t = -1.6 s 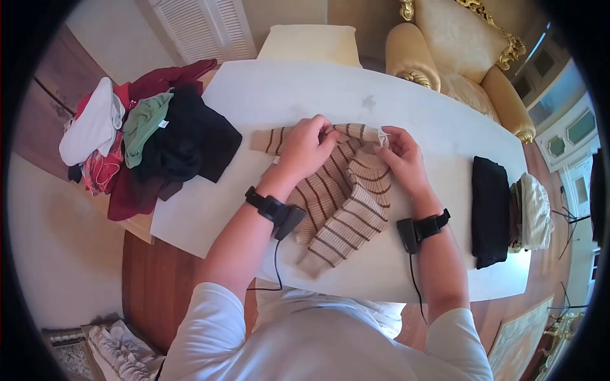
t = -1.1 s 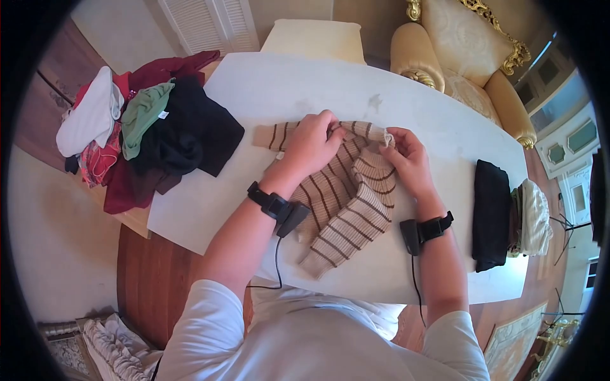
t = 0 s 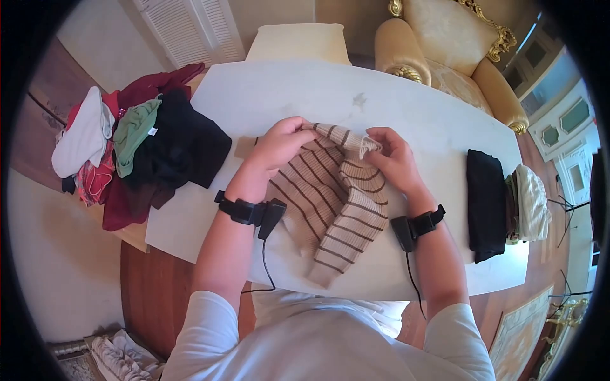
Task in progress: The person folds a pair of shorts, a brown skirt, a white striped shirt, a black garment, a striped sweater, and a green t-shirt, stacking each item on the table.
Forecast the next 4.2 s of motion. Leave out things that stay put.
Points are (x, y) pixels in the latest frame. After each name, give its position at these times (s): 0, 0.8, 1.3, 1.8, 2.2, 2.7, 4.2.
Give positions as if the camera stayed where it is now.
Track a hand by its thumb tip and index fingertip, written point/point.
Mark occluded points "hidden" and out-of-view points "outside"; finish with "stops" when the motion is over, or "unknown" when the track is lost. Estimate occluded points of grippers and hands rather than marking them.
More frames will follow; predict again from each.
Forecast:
beige striped sweater: (330, 192) (333, 188) (323, 168) (332, 164) stops
left hand: (315, 134)/(321, 132) (308, 120)/(326, 120) (271, 113)/(287, 107) (292, 127)/(302, 111) (293, 132)/(301, 112) (295, 135)/(303, 112) (298, 127)/(306, 109)
right hand: (366, 154)/(369, 134) (362, 147)/(365, 135) (349, 165)/(356, 138) (365, 163)/(366, 136) stops

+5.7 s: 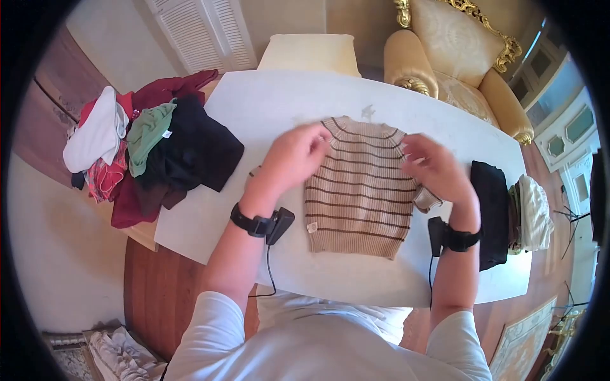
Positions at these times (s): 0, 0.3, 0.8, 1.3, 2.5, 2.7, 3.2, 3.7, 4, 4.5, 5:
beige striped sweater: (360, 186) (361, 180) (363, 179) (363, 178) (366, 179) (366, 179) (365, 178) (367, 179) (373, 179) (362, 177) (363, 178)
left hand: (328, 149)/(324, 138) (330, 167)/(329, 138) (332, 160)/(323, 132) (330, 158)/(322, 134) (289, 149)/(270, 141) (281, 145)/(265, 140) (284, 140)/(267, 138) (284, 144)/(266, 140) (324, 162)/(322, 155) (324, 151)/(307, 150) (330, 175)/(316, 168)
right hand: (407, 167)/(407, 143) (390, 196)/(388, 158) (423, 176)/(430, 152) (400, 172)/(407, 144) (418, 171)/(428, 149) (420, 171)/(431, 150) (431, 170)/(441, 153) (449, 172)/(452, 165) (427, 174)/(429, 165) (404, 183)/(412, 173) (389, 197)/(402, 186)

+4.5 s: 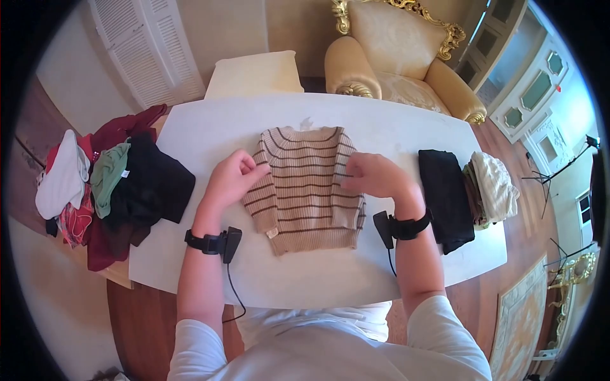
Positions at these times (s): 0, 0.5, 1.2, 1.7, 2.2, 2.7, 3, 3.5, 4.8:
beige striped sweater: (306, 188) (307, 188) (310, 189) (311, 189) (310, 191) (309, 192) (310, 192) (310, 194) (307, 202)
left hand: (266, 170)/(251, 171) (275, 191)/(261, 186) (283, 175)/(273, 159) (269, 179)/(281, 166) (268, 172)/(277, 164) (269, 178)/(282, 156) (271, 179)/(283, 157) (290, 188)/(284, 156) (284, 202)/(276, 164)
right hand: (347, 185)/(354, 175) (335, 201)/(347, 189) (335, 204)/(347, 189) (326, 201)/(334, 185) (289, 219)/(281, 193) (282, 235)/(283, 222) (290, 233)/(288, 217) (332, 189)/(346, 167) (339, 196)/(330, 157)

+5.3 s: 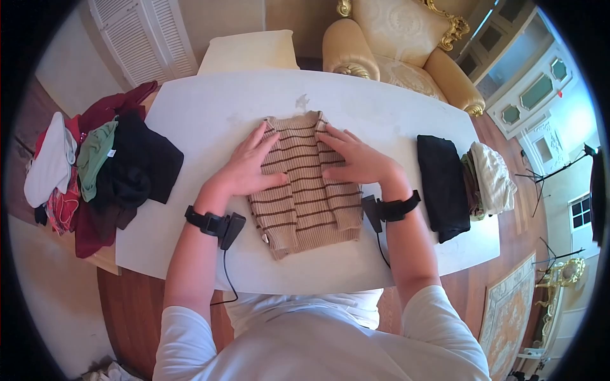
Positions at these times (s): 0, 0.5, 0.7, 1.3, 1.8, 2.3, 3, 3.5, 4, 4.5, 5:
beige striped sweater: (303, 183) (303, 184) (302, 182) (301, 182) (299, 181) (301, 195) (300, 195) (301, 194) (302, 186) (303, 178) (305, 178)
left hand: (282, 179)/(275, 133) (281, 178)/(273, 132) (280, 172)/(272, 131) (272, 158)/(264, 127) (253, 144)/(236, 147) (267, 161)/(252, 160) (267, 156)/(258, 155) (268, 156)/(259, 155) (264, 159)/(259, 144) (266, 159)/(261, 156) (279, 174)/(278, 173)
right hand: (327, 176)/(322, 134) (346, 192)/(326, 145) (342, 199)/(320, 151) (335, 191)/(322, 146) (350, 158)/(353, 136) (351, 173)/(358, 158) (313, 179)/(307, 149) (343, 156)/(352, 140) (341, 161)/(348, 139) (303, 247)/(292, 222) (298, 232)/(285, 216)

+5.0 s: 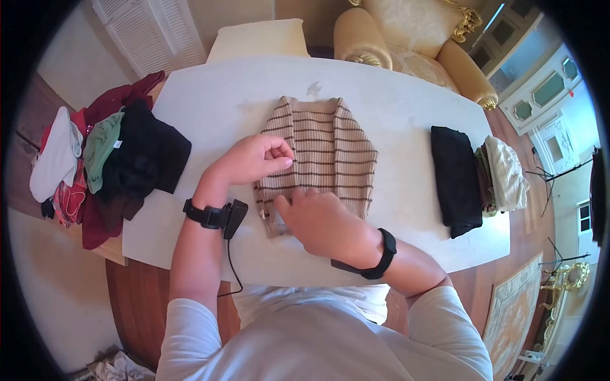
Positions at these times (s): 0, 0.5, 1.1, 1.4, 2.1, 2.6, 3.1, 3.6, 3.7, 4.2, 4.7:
beige striped sweater: (316, 168) (320, 155) (319, 151) (315, 141) (305, 122) (305, 130) stops
left hand: (290, 162)/(289, 161) (285, 206)/(298, 167) (282, 171)/(296, 155) (279, 142)/(289, 133) (263, 117)/(260, 110) (256, 121)/(250, 110) (275, 134)/(275, 115) (263, 116)/(246, 118) (266, 123)/(251, 126) (257, 119)/(245, 120) (259, 121)/(247, 122)
right hand: (308, 223)/(295, 207) (311, 198)/(300, 189) (378, 155)/(370, 140) (374, 170)/(358, 149) (353, 120)/(361, 129) (357, 130)/(364, 120) (319, 145)/(331, 111) (358, 146)/(378, 147) (355, 154)/(373, 148) (364, 150)/(364, 125) (358, 158)/(359, 116)

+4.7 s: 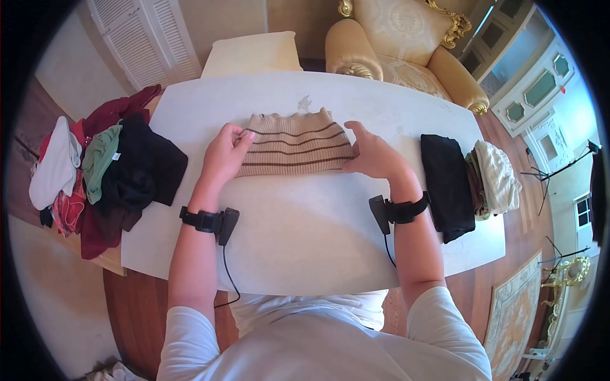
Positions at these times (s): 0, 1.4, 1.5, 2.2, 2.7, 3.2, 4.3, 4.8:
left hand: (252, 136)/(240, 136) (257, 137)/(256, 125) (246, 129)/(243, 126) (254, 132)/(234, 134) (251, 133)/(237, 133) (251, 134)/(237, 134) (269, 158)/(261, 126) (272, 167)/(261, 125)
right hand: (348, 168)/(349, 128) (341, 139)/(351, 115) (344, 137)/(347, 114) (347, 164)/(350, 136) (346, 161)/(349, 124) (346, 172)/(340, 124) (312, 169)/(318, 132) (320, 161)/(319, 130)

